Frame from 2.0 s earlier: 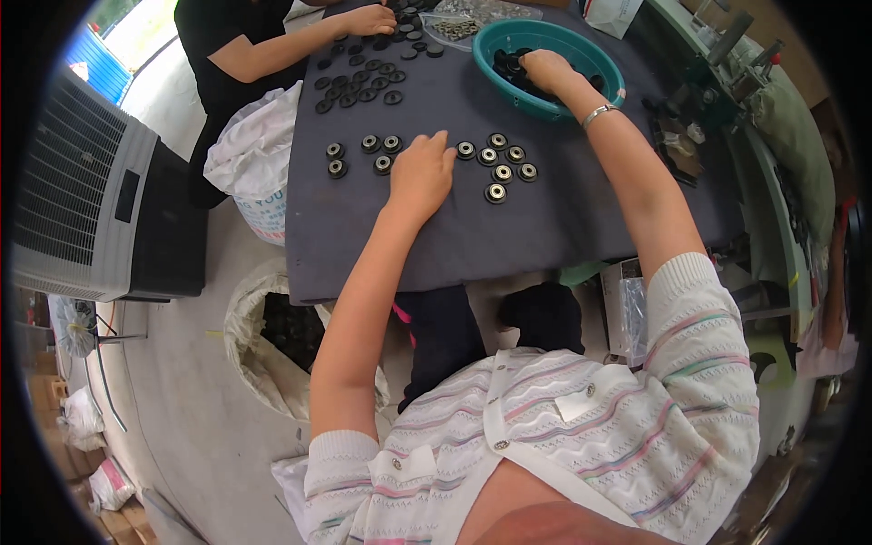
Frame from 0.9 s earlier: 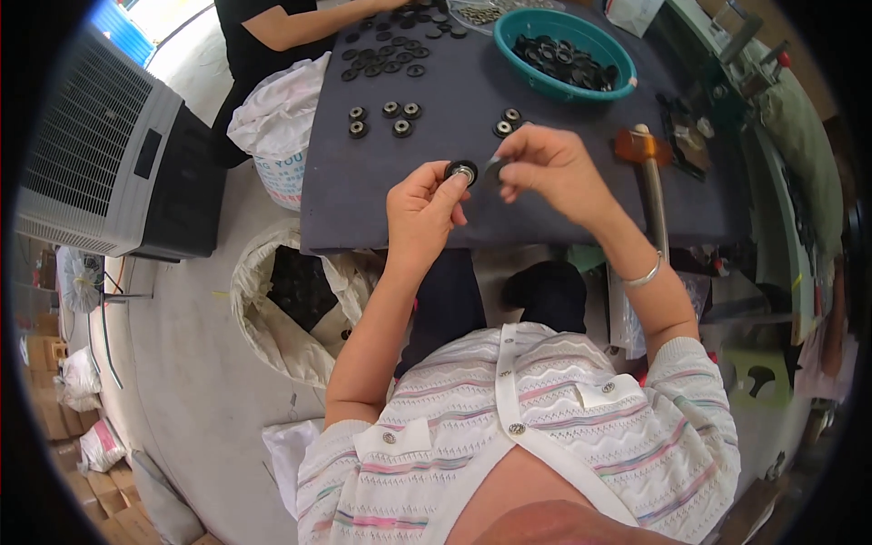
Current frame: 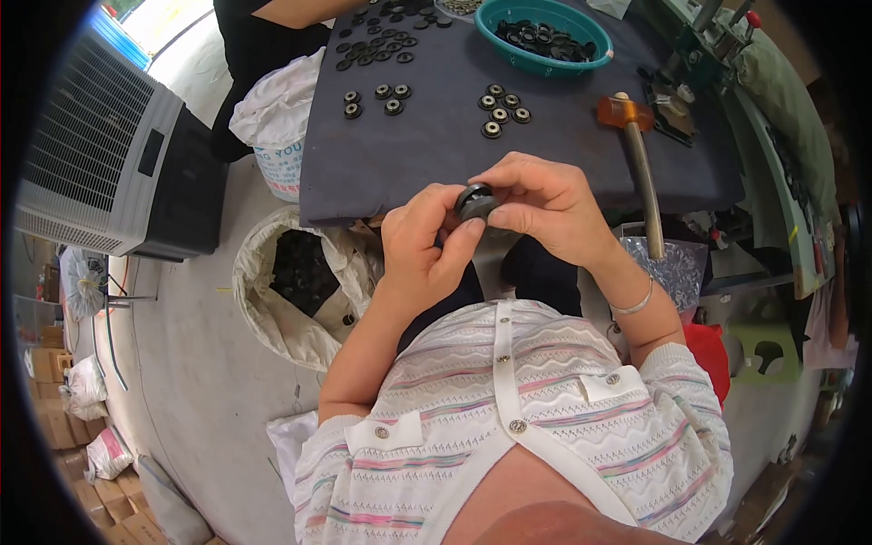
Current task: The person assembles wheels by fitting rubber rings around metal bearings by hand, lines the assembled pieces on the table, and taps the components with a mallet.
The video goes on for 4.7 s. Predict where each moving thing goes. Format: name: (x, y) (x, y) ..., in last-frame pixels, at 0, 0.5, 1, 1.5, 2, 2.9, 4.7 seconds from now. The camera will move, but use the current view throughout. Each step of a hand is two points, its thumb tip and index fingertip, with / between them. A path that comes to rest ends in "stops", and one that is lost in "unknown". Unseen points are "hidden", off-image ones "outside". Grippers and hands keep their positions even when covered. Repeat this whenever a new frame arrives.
black wheel half with metal bearing: (471, 195) (462, 240) (409, 239) hidden hidden hidden hidden
black wheel half with metal bearing: (492, 129) (492, 129) (492, 129) (492, 129) (492, 126) (463, 139) (388, 224)
black round wheel cap: (478, 208) (466, 252) (412, 249) hidden hidden hidden hidden
black round wheel cap: hidden hidden hidden hidden hidden (501, 74) (391, 233)
left hand: (475, 218)/(469, 198) (476, 260)/(464, 243) (416, 253)/(411, 241) (283, 277)/(277, 273) (490, 128)/(481, 124) (464, 141)/(471, 144) (373, 236)/(377, 228)
right hand: (494, 218)/(480, 178) (479, 262)/(472, 235) (425, 257)/(417, 236) (547, 54)/(544, 48) (533, 52)/(530, 46) (515, 76)/(509, 65) (450, 207)/(431, 176)

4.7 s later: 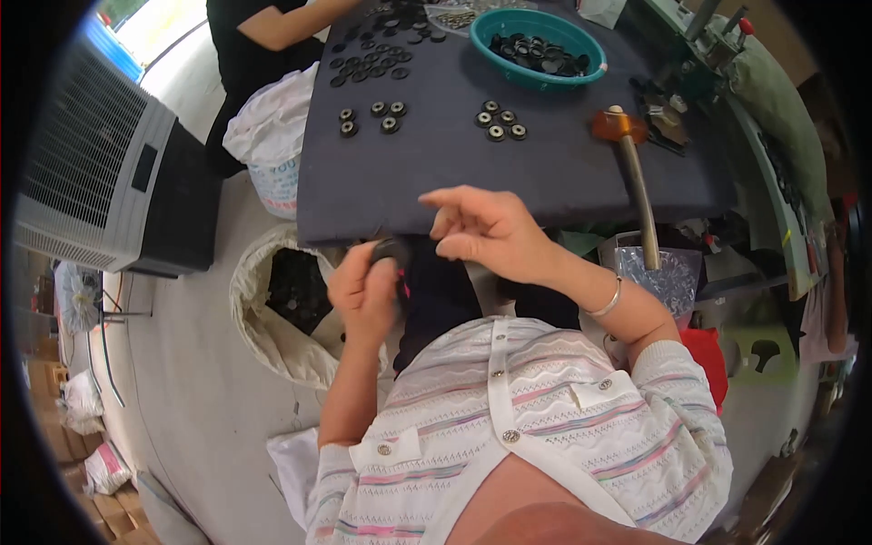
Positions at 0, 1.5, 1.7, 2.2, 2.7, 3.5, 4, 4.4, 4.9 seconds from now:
black wheel half with metal bearing: (484, 119) (482, 129) (477, 129) (485, 157) (492, 181) (483, 251) (445, 257) (436, 246) (421, 263)
black round wheel cap: hidden (517, 51) (515, 66) (500, 164) (506, 195) (489, 264) (449, 268) (438, 257) (426, 270)
left hand: (373, 262)/(377, 253) (484, 126)/(474, 126) (477, 130)/(472, 130) (482, 161)/(490, 153) (481, 191)/(497, 178) (495, 276)/(484, 249) (458, 269)/(448, 250) (449, 265)/(442, 245) (434, 277)/(422, 278)
right hand: (450, 232)/(431, 202) (523, 51)/(515, 45) (522, 69)/(512, 57) (511, 167)/(504, 150) (516, 196)/(513, 171) (501, 270)/(493, 243) (459, 272)/(451, 247) (454, 261)/(444, 235) (440, 271)/(432, 261)

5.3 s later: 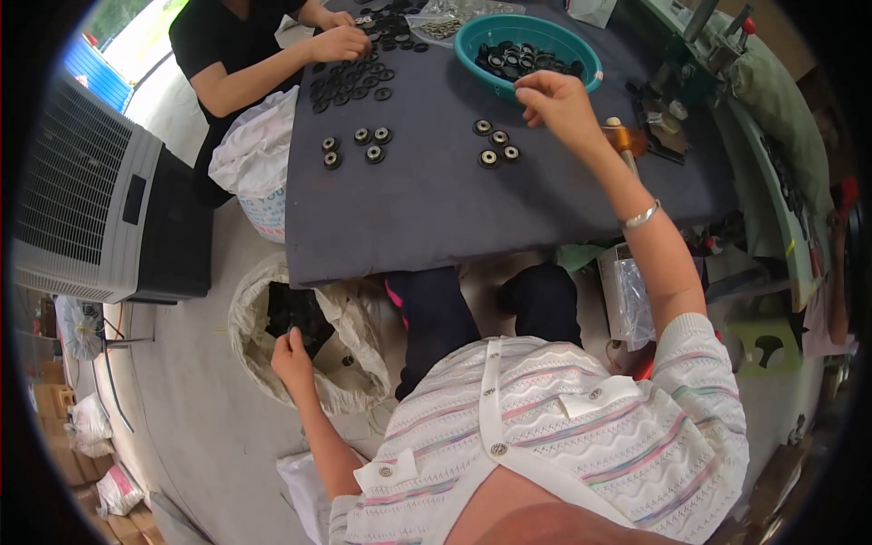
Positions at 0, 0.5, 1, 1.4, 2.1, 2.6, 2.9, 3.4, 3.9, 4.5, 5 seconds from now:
black wheel half with metal bearing: (488, 158) (488, 158) (490, 158) (493, 176) (470, 191) (469, 210) (477, 233) (469, 258) (467, 324) hidden hidden
black round wheel cap: hidden hidden hidden hidden (509, 57) (486, 215) (489, 241) (478, 265) (473, 331) hidden hidden
left hand: (294, 330)/(294, 338) (371, 218)/(371, 208) (486, 161)/(479, 155) (493, 182)/(481, 177) (473, 193)/(468, 194) (462, 215)/(473, 205) (460, 241)/(478, 224) (482, 278)/(471, 256) (481, 344)/(471, 328) (298, 341)/(288, 339) (451, 141)/(455, 128)
right hand: (519, 92)/(513, 89) (494, 53)/(483, 44) (503, 78)/(499, 76) (513, 75)/(511, 73) (513, 56)/(506, 49) (498, 210)/(492, 198) (505, 237)/(501, 221) (497, 260)/(493, 234) (485, 332)/(484, 317) (557, 82)/(549, 77) (495, 68)/(483, 64)

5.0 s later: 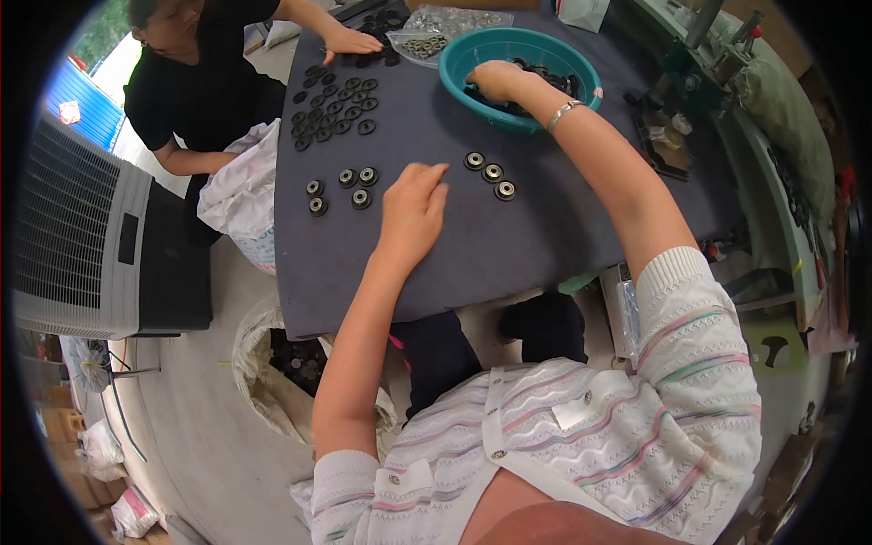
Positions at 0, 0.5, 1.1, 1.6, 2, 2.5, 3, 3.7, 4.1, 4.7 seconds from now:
black wheel half with metal bearing: (474, 161) (475, 164) (425, 233) (431, 285) (459, 325) (479, 347) (511, 369) (574, 392) (537, 387) (531, 353)
black round wheel cap: hidden hidden hidden (460, 283) (475, 332) (487, 352) (506, 373) (572, 398) (530, 388) (526, 356)
left hand: (441, 183)/(445, 168) (471, 162)/(464, 160) (430, 238)/(422, 227) (433, 289)/(440, 279) (447, 334)/(462, 310) (481, 364)/(477, 345) (507, 374)/(509, 357) (569, 403)/(574, 389) (530, 385)/(528, 374) (527, 361)/(513, 355)
right hand: (485, 87)/(472, 82) (480, 97)/(480, 97) (484, 87)/(483, 86) (474, 280)/(464, 267) (487, 330)/(487, 311) (499, 370)/(482, 332) (524, 386)/(516, 365) (585, 399)/(580, 384) (547, 395)/(544, 386) (542, 366)/(538, 357)

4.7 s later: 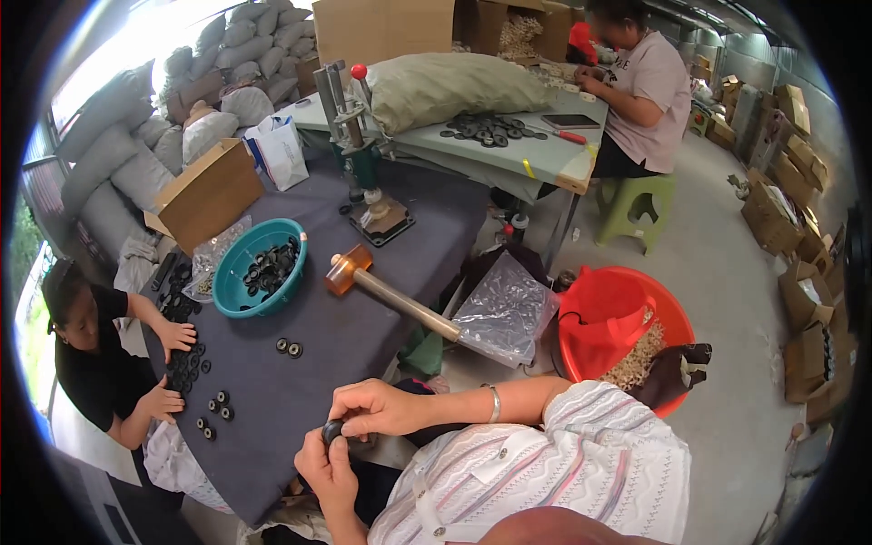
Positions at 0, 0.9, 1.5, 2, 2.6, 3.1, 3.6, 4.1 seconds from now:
black wheel half with metal bearing: (282, 345) (282, 345) (282, 345) (287, 342) (280, 371) (285, 398) (303, 419) (315, 441)
black round wheel cap: hidden hidden hidden hidden (242, 298) (298, 401) (314, 423) (322, 446)
left hand: (339, 435)/(338, 439) outside (250, 458)/(245, 448) (285, 341)/(282, 344) (282, 371)/(283, 375) (285, 402)/(287, 394) (299, 435)/(300, 416) (330, 452)/(311, 441)
right hand: (344, 431)/(340, 428) (250, 298)/(249, 297) (258, 283)/(259, 281) (255, 286)/(254, 285) (244, 290)/(247, 295) (305, 392)/(300, 393) (324, 414)/(313, 408) (330, 441)/(310, 427)

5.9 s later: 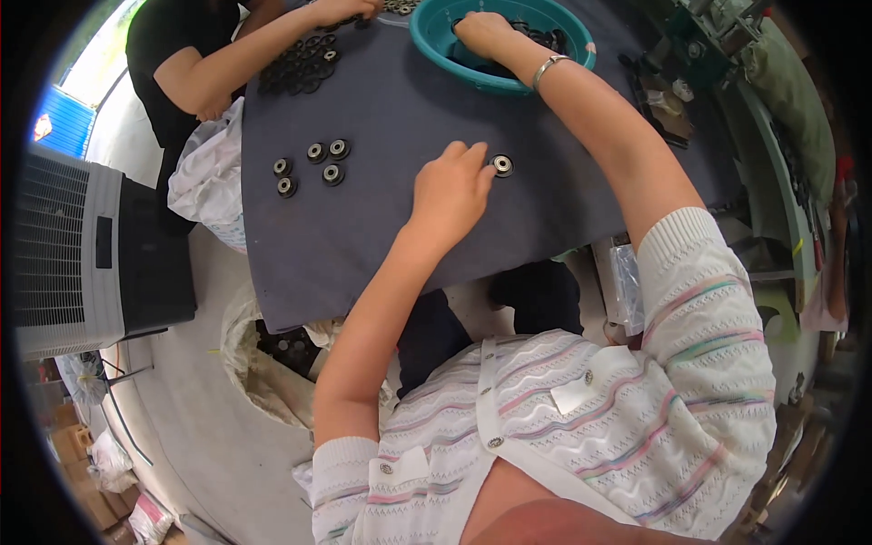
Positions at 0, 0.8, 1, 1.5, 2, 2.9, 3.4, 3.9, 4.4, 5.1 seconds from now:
black wheel half with metal bearing: (501, 166) (469, 193) (463, 234) (495, 296) (507, 351) (482, 467) (313, 345) hidden hidden hidden
black round wheel cap: hidden (475, 32) (530, 154) (511, 314) (518, 362) (489, 474) (318, 345) hidden hidden hidden
off-white sack of black wheels: (277, 358) (277, 358) (277, 358) (277, 358) (277, 358) (277, 358) (277, 358) (298, 357) (302, 347) (250, 379)
left hand: (486, 169)/(480, 158) (479, 200)/(481, 191) (462, 247)/(465, 226) (483, 312)/(497, 288) (512, 377)/(512, 352) (490, 471)/(478, 472) (313, 351)/(320, 346) (379, 384)/(357, 370) (366, 374)/(359, 373) (307, 405)/(306, 398)
right hand: (472, 37)/(468, 36) (483, 32)/(484, 30) (546, 154)/(530, 145) (533, 308)/(523, 295) (535, 354)/(539, 340) (491, 474)/(490, 454) (487, 296)/(473, 279) (618, 230)/(611, 217) (640, 217)/(635, 205) (673, 218)/(668, 205)

